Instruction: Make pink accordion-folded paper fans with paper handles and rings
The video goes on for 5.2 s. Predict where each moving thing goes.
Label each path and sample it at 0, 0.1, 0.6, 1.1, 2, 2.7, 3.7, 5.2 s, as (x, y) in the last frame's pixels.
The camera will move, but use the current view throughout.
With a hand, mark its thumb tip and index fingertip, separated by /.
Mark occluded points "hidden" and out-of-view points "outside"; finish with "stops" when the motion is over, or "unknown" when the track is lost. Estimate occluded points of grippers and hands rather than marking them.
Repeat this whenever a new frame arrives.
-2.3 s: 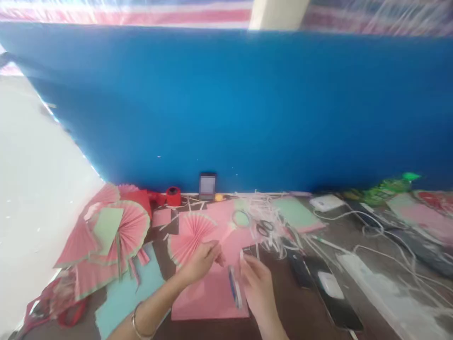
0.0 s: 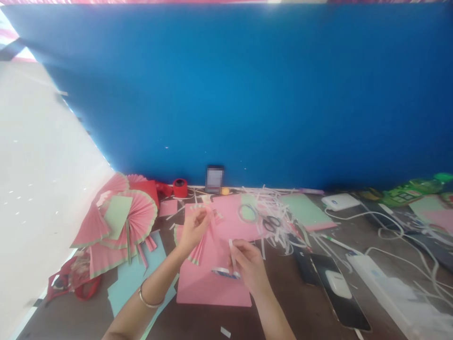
thin roll of double-sided tape: (226, 273) (225, 268) (221, 270) (213, 269) (221, 268) (218, 262) (228, 248) (215, 230)
long accordion-folded pink paper strip: (210, 222) (210, 223) (224, 232) (224, 235) (227, 239) (221, 229) (223, 212) (214, 203)
left hand: (211, 214)/(212, 211) (213, 216)/(214, 211) (228, 231)/(227, 219) (227, 224)/(228, 218) (227, 230)/(233, 228) (222, 215)/(222, 227) (223, 196)/(226, 201) (217, 192)/(221, 194)
right hand: (232, 246)/(229, 249) (231, 245)/(229, 249) (230, 232)/(227, 236) (228, 231)/(225, 235) (230, 229)/(227, 232) (224, 227)/(224, 224) (228, 214)/(229, 224) (232, 209)/(231, 207)

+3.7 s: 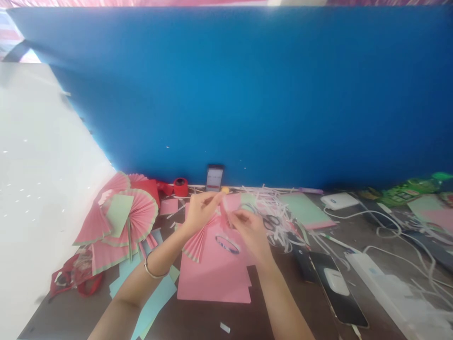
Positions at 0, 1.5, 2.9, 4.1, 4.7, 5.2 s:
thin roll of double-sided tape: (228, 245) (215, 227) (231, 217) (228, 220) hidden hidden
long accordion-folded pink paper strip: (223, 210) (214, 201) (201, 194) (202, 195) (208, 209) (206, 209)
left hand: (222, 194)/(226, 199) (217, 191)/(221, 192) (190, 176)/(194, 173) (191, 177)/(197, 177) (212, 203)/(210, 199) (203, 199)/(201, 192)
right hand: (227, 212)/(228, 221) (231, 207)/(231, 205) (230, 228)/(218, 211) (227, 229)/(217, 213) (230, 233)/(220, 219) (232, 233)/(222, 222)

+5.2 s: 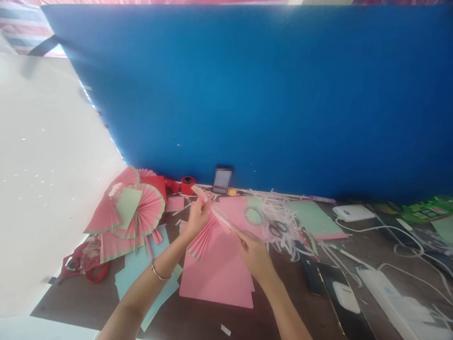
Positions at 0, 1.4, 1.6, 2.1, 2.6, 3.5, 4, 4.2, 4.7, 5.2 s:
thin roll of double-sided tape: hidden (241, 232) (245, 226) (244, 240) (241, 241) (235, 244) (241, 247) (240, 245) (240, 239) (246, 236)
long accordion-folded pink paper strip: (214, 210) (221, 212) (223, 211) (211, 208) (213, 213) (210, 211) (210, 212) (211, 211) (202, 207) (214, 229)
left hand: (211, 200)/(209, 193) (221, 237)/(221, 206) (220, 233)/(227, 213) (215, 229)/(221, 208) (225, 231)/(214, 203) (222, 235)/(210, 201) (218, 218)/(211, 200) (219, 218)/(209, 199) (211, 213)/(205, 197) (231, 243)/(233, 221)
right hand: (238, 236)/(229, 224) (238, 226)/(233, 224) (244, 222)/(238, 218) (241, 235)/(234, 230) (237, 245)/(226, 234) (235, 251)/(222, 237) (238, 253)/(220, 235) (236, 252)/(220, 234) (228, 234)/(225, 231) (235, 237)/(231, 233)

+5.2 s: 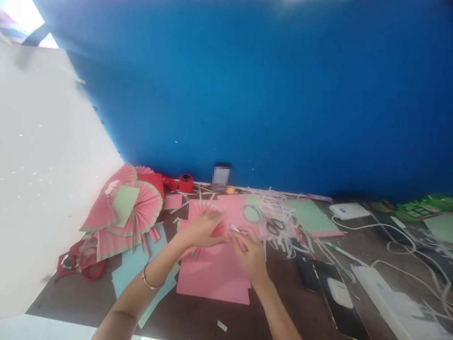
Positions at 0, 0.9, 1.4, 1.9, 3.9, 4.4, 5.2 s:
thin roll of double-sided tape: (243, 234) (245, 237) (246, 239) (236, 244) (275, 225) stops
long accordion-folded pink paper strip: (211, 228) (197, 233) (198, 234) (208, 251) (206, 237) (205, 240) (218, 223)
left hand: (228, 241)/(231, 220) (227, 235)/(236, 233) (225, 227)/(221, 222) (225, 236)/(235, 229) (183, 197)/(180, 192) (184, 200)/(187, 198) (204, 221)/(205, 217)
right hand: (232, 236)/(228, 231) (236, 236)/(232, 234) (246, 241)/(241, 239) (258, 239)/(257, 221) unknown

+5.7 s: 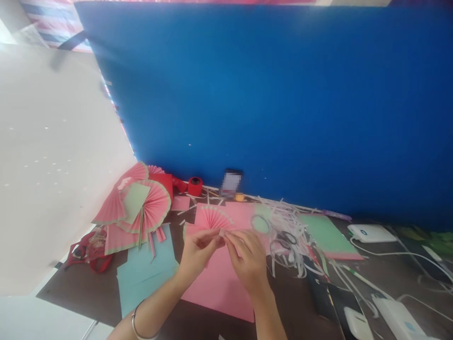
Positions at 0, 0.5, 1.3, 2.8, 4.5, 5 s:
long accordion-folded pink paper strip: (226, 234) (230, 239) (232, 239) (234, 244) (192, 281) (193, 283)
left hand: (223, 236)/(223, 232) (224, 247)/(216, 237) (225, 249)/(227, 245) (225, 247)/(225, 237) (189, 219)/(189, 211) unknown
right hand: (230, 239)/(223, 234) (232, 246)/(222, 240) (234, 248)/(224, 243) (233, 251)/(227, 243) (225, 245)/(214, 245) (184, 256)/(188, 262)

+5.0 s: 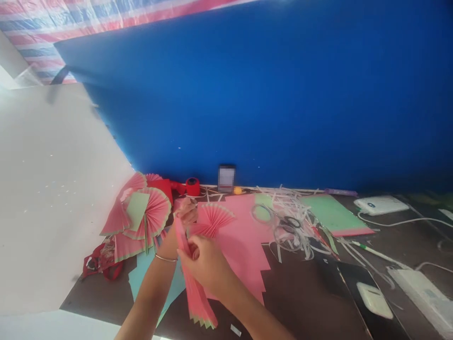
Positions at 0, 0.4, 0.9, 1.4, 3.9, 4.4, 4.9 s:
long accordion-folded pink paper strip: (193, 274) (194, 266) (251, 262) (249, 259) (250, 246) stops
pleated pink fan with green edge: (210, 222) (210, 222) (211, 228) (207, 228) (221, 257) (219, 253) (221, 250)
right hand: (182, 251)/(186, 255) (189, 250)/(190, 256) (259, 243)/(254, 240) (257, 244)/(258, 242) (243, 227)/(242, 230) (245, 226)/(243, 233) (241, 226)/(240, 225)

